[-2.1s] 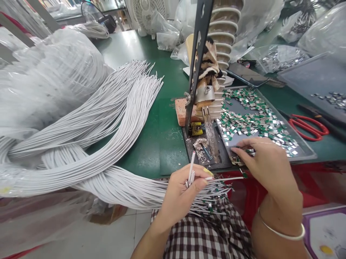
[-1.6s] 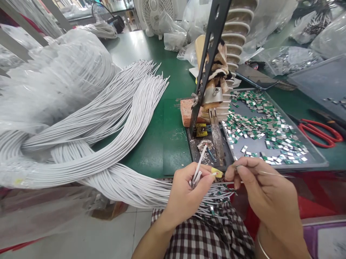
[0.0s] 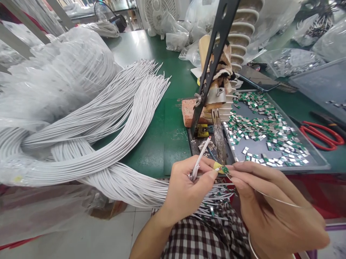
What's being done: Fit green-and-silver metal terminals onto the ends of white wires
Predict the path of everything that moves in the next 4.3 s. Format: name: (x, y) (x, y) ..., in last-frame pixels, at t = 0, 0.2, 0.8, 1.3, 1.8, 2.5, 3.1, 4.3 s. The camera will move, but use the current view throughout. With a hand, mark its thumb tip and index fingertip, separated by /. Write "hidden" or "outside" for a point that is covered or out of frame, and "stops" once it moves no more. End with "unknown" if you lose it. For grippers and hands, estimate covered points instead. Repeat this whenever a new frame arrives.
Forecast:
thin silver solder wire: (268, 196) (272, 192) (267, 187) (261, 189) (267, 183) (262, 190) (282, 193) (257, 187)
green-and-silver terminal: (226, 170) (227, 172) (219, 162) (219, 161) (218, 165) (224, 173) (248, 175) hidden
left hand: (216, 170)/(216, 181) (217, 171)/(216, 182) (219, 170)/(216, 179) (219, 169)/(215, 177) (214, 170)/(213, 181) (211, 166)/(213, 182) (197, 173)/(206, 178) (219, 190)/(217, 199)
right hand: (232, 179)/(229, 171) (242, 177)/(231, 180) (235, 174)/(234, 166) (230, 174)/(233, 168) (236, 173)/(238, 168) (238, 180)/(242, 175) (245, 184)/(248, 186) (228, 183)/(227, 199)

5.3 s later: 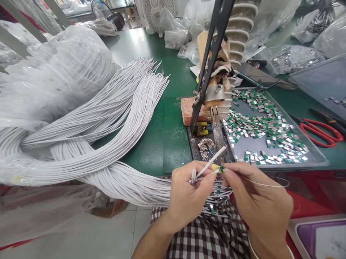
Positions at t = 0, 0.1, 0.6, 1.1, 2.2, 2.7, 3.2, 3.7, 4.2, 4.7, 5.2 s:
thin silver solder wire: (263, 185) (263, 186) (271, 187) (259, 184) (257, 185) (261, 184) (298, 221) (260, 217) (253, 201) (270, 161) (274, 162)
green-and-silver terminal: (222, 169) (222, 169) (226, 171) (225, 166) (220, 160) (221, 170) (246, 175) (245, 177) (245, 177) hidden hidden
green-and-silver terminal: hidden hidden hidden hidden hidden hidden hidden hidden hidden (247, 157) (238, 160)
left hand: (211, 172)/(217, 182) (210, 172)/(215, 183) (210, 171)/(213, 181) (211, 168)/(215, 178) (216, 165)/(214, 174) (217, 176)/(216, 188) (176, 183)/(202, 195) (214, 197)/(213, 203) (216, 189)/(212, 197) (210, 184)/(210, 190) (211, 176)/(218, 185)
right hand: (224, 170)/(220, 169) (225, 169)/(220, 169) (236, 175)/(234, 167) (230, 173)/(231, 168) (231, 171)/(232, 167) (232, 172)/(226, 167) (230, 194)/(236, 199) (221, 199)/(215, 199) (219, 190)/(213, 195) (249, 155)/(244, 157) (240, 154)/(236, 157)

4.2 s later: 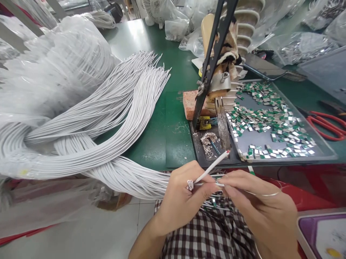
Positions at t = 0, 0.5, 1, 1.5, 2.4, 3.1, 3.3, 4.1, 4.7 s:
thin silver solder wire: (259, 194) (277, 154) (281, 155) (269, 179) (267, 179) (263, 170) (274, 175) (305, 198) (273, 195)
green-and-silver terminal: hidden (252, 151) (243, 154) (227, 163) (229, 159) (227, 163) (225, 157) (225, 162) hidden
left hand: (220, 183)/(216, 190) (214, 178)/(214, 183) (215, 170)/(223, 178) (214, 166)/(222, 176) (217, 160)/(221, 169) (221, 168)/(221, 179) (220, 164)/(220, 174) (222, 171)/(222, 180) (217, 178)/(223, 190)
right hand: (224, 183)/(218, 188) (254, 148)/(249, 152) (245, 148)/(241, 151) (228, 165)/(229, 165) (234, 170)/(236, 161) (234, 162)/(225, 166) (241, 165)/(232, 159) (251, 174)/(245, 165) (226, 182)/(227, 183)

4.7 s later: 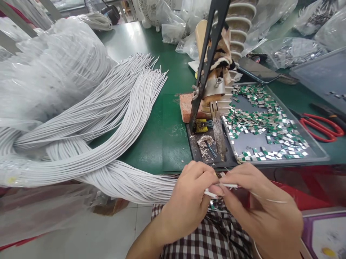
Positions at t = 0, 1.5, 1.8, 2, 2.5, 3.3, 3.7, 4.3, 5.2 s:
thin silver solder wire: (268, 199) (297, 149) (284, 153) (274, 157) (268, 178) (267, 183) (269, 187) (258, 173) (263, 185)
green-and-silver terminal: hidden hidden hidden (237, 157) (222, 163) (226, 162) (225, 166) (224, 167) (217, 159)
left hand: (213, 182)/(219, 193) (213, 174)/(209, 182) (215, 169)/(217, 176) (213, 165)/(215, 174) (214, 165)/(217, 173) (215, 162)/(220, 170) (216, 166)/(219, 175) (220, 172)/(219, 177) (218, 167)/(212, 172)
right hand: (222, 186)/(223, 187) (271, 138)/(267, 144) (242, 137)/(240, 140) (239, 148)/(236, 151) (223, 165)/(224, 168) (233, 167)/(228, 165) (233, 174)/(230, 170) (227, 166)/(223, 169) (235, 172)/(230, 163)

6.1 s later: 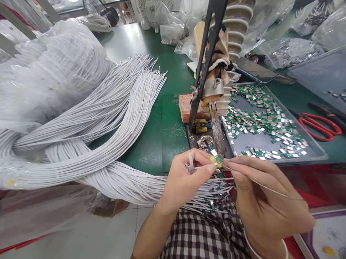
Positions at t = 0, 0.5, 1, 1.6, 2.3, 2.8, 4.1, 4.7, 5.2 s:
thin silver solder wire: (268, 189) (272, 179) (257, 208) (264, 188) (256, 187) hidden (266, 180) (269, 184) (260, 172)
green-and-silver terminal: (217, 156) (226, 169) (203, 134) (203, 134) (203, 134) (203, 134) (203, 134) hidden hidden
left hand: (217, 165)/(211, 170) (217, 169)/(220, 180) (224, 203)/(217, 171) (212, 178)/(214, 199) (216, 175)/(212, 189) (214, 176)/(215, 183) (214, 167)/(219, 178) (212, 161)/(216, 173) (215, 170)/(220, 180)
right hand: (232, 170)/(230, 162) (230, 169)/(232, 164) (214, 190)/(208, 190) (217, 182)/(225, 186) (220, 182)/(216, 186) (247, 156)/(240, 162) (233, 165)/(225, 161) (230, 172)/(228, 162) (232, 165)/(226, 170)

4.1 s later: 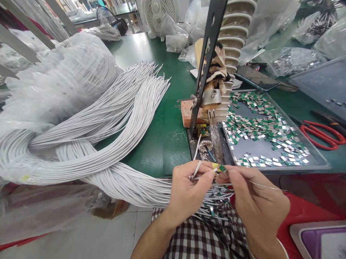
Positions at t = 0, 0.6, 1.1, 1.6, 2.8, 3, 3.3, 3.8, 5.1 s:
thin silver solder wire: (263, 186) (265, 190) (257, 178) (267, 186) (281, 196) (266, 209) (270, 207) (257, 184) (262, 187)
green-and-silver terminal: (222, 168) (223, 165) (223, 169) (220, 167) (230, 179) (217, 177) (217, 177) (217, 177) hidden
left hand: (212, 171)/(217, 182) (211, 166)/(214, 177) (214, 175)/(218, 184) (214, 171)/(214, 182) (182, 160)/(195, 169) (220, 190)/(223, 199) (220, 190)/(221, 197) (219, 185)/(222, 192) (211, 172)/(218, 184)
right hand: (231, 170)/(224, 166) (228, 178)/(225, 167) (230, 170)/(224, 175) (236, 173)/(228, 166) (234, 180)/(238, 184) (220, 190)/(220, 189) (224, 189)/(223, 191) (230, 181)/(229, 196) (232, 171)/(221, 168)

